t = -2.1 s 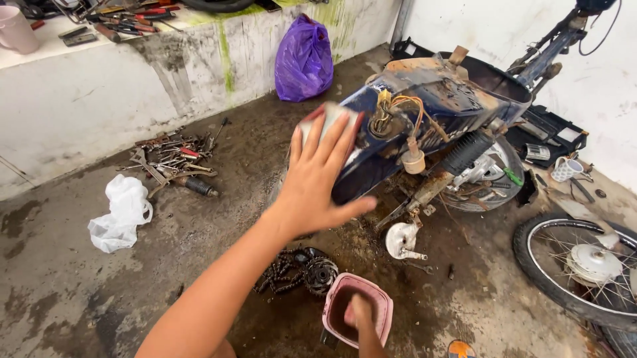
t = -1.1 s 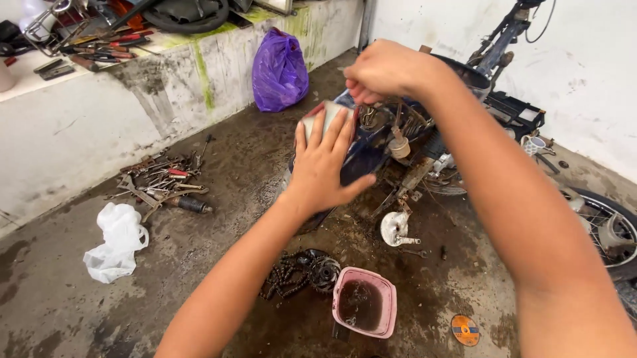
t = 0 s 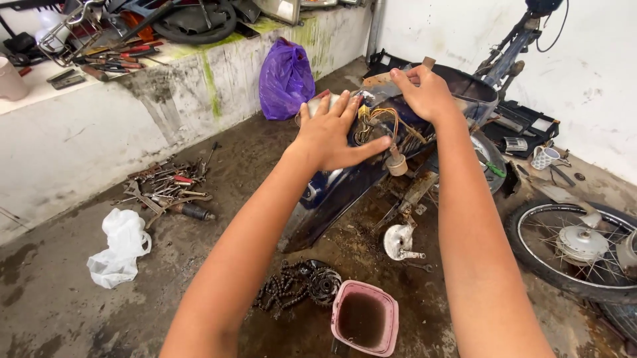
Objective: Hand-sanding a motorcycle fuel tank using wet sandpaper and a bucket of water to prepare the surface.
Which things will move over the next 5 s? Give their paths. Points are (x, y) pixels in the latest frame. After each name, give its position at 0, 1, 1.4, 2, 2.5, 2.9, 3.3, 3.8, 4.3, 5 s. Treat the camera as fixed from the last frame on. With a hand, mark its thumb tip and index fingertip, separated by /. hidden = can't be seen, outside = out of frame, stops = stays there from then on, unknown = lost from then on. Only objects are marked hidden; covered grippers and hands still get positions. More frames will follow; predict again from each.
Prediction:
red sanding block with sandpaper: (320, 106) (322, 104) (310, 148) (297, 136) (287, 161) (285, 200) (332, 165) (342, 152) (311, 187) (321, 147)
left hand: (390, 141)/(357, 94) (404, 140)/(367, 86) (378, 199)/(350, 132) (356, 160)/(319, 110) (351, 219)/(319, 147) (344, 256)/(313, 193) (377, 232)/(364, 161) (387, 222)/(377, 149) (354, 250)/(351, 185) (383, 207)/(358, 134)

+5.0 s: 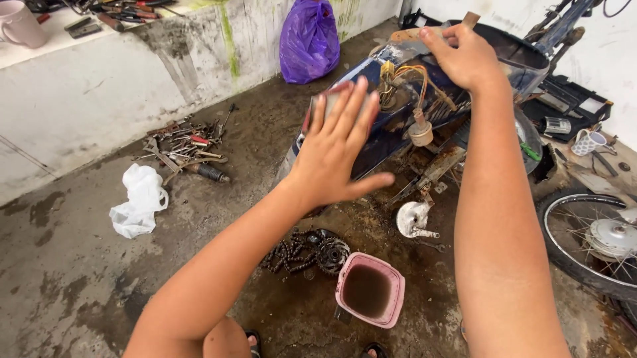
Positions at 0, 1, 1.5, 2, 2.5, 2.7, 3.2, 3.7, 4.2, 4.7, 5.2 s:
red sanding block with sandpaper: (333, 107) (297, 105) (302, 104) (320, 104) (318, 100) (321, 97) (327, 115) (309, 194) (352, 241) (371, 290) hidden
beige bulb socket with orange wires: (421, 132) (421, 132) (421, 132) (421, 132) (421, 132) (421, 132) (421, 132) (421, 132) (421, 132) (421, 132) (451, 66)
left hand: (395, 179)/(376, 94) (362, 156)/(318, 81) (373, 142)/(321, 85) (405, 157)/(344, 79) (411, 155)/(341, 73) (406, 155)/(341, 73) (376, 154)/(360, 100) (305, 215)/(328, 193) (349, 288)/(359, 250) (345, 252)/(344, 244) (432, 75)/(401, 78)
right hand: (423, 31)/(442, 36) (424, 28)/(438, 41) (425, 30)/(438, 49) (433, 30)/(445, 49) (433, 21)/(445, 49) (437, 31)/(442, 47) (439, 19)/(444, 41) (474, 115)/(485, 99) (354, 235)/(356, 235) (362, 301)/(384, 287) (374, 303)/(368, 293)

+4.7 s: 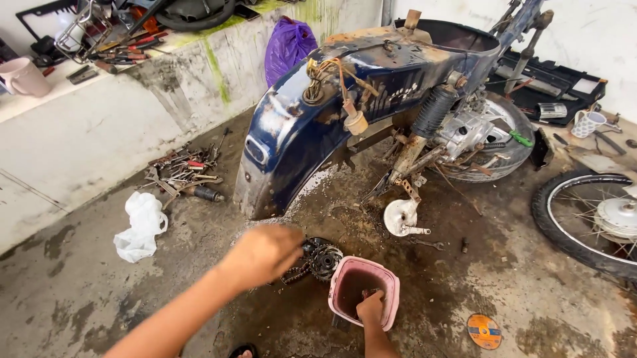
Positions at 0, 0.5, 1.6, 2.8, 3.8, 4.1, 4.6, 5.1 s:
red sanding block with sandpaper: (369, 295) hidden (363, 152) (335, 83) (330, 86) (326, 88) (314, 91) (312, 91)
beige bulb socket with orange wires: (355, 122) (381, 59) (360, 46) stops
left hand: (304, 248)/(304, 241) (365, 70)/(338, 77) (314, 46)/(313, 44) (312, 58)/(315, 41) (311, 60)/(313, 50) (309, 71)/(314, 57) (292, 58)/(308, 53) (292, 62)/(306, 55)
right hand: (361, 307)/(383, 291) (373, 308)/(366, 298) (364, 157)/(369, 135) (294, 102)/(347, 73) (287, 109)/(345, 74) (284, 121)/(330, 81) (267, 128)/(328, 84) (273, 126)/(328, 79)

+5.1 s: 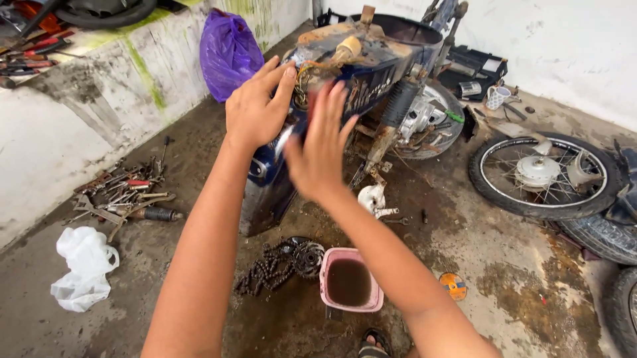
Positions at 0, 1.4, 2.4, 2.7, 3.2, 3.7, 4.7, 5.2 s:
red sanding block with sandpaper: (320, 99) (329, 105) (342, 96) (342, 97) (338, 105) (328, 126) (320, 143) (322, 138)
left hand: (292, 70)/(295, 60) (291, 73)/(293, 62) (291, 76)/(291, 65) (291, 75)/(291, 66) (296, 92)/(290, 74) stops
right hand: (290, 139)/(328, 85) (289, 165)/(328, 96) (305, 132)/(344, 86) (298, 143)/(345, 89) (291, 145)/(341, 95) (277, 167)/(332, 114) (260, 201)/(311, 134) (263, 196)/(314, 129)

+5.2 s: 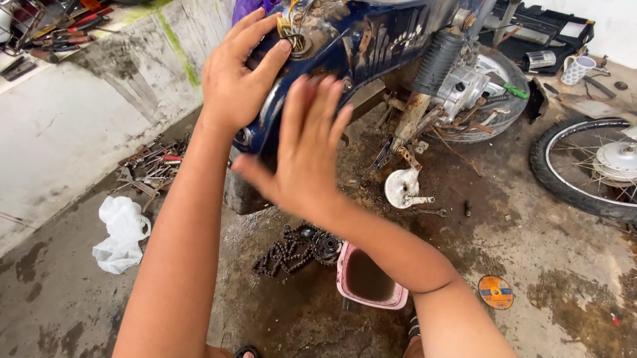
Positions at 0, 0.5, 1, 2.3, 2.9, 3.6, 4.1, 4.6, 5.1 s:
red sanding block with sandpaper: (313, 94) (322, 70) (331, 45) (307, 90) (323, 84) (340, 78) (333, 98) (333, 91) (313, 89)
left hand: (284, 43)/(279, 18) (281, 46)/(277, 21) (270, 41)/(275, 19) (258, 36)/(272, 19) (261, 42)/(272, 21) (263, 43)/(270, 24) (279, 109)/(259, 58) (282, 137)/(244, 79) (282, 137)/(238, 75)
right hand: (236, 165)/(303, 83) (261, 117)/(331, 46) (285, 93)/(341, 25) (252, 160)/(306, 82) (277, 127)/(323, 63) (330, 109)/(321, 66) (323, 112)/(324, 75) (317, 106)/(326, 60) (292, 113)/(306, 76)

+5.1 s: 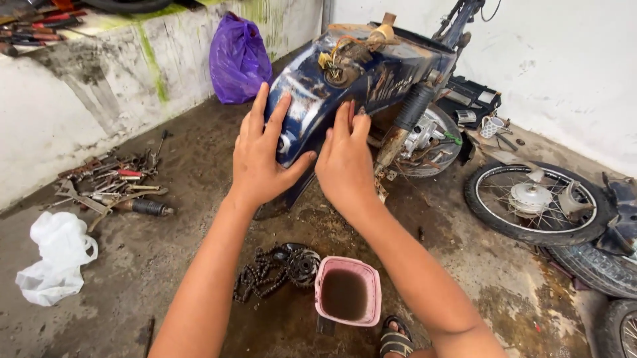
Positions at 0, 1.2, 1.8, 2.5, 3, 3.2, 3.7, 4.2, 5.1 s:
red sanding block with sandpaper: (349, 113) (346, 119) (360, 102) (353, 112) (355, 109) (348, 112) (357, 105) (364, 106) (362, 111)
right hand: (331, 130)/(342, 103) (325, 136)/(345, 108) (340, 121)/(356, 91) (333, 129)/(356, 96) (336, 134)/(359, 95) (331, 144)/(348, 99) (340, 132)/(356, 91) (347, 129)/(361, 93) (346, 127)/(356, 105)

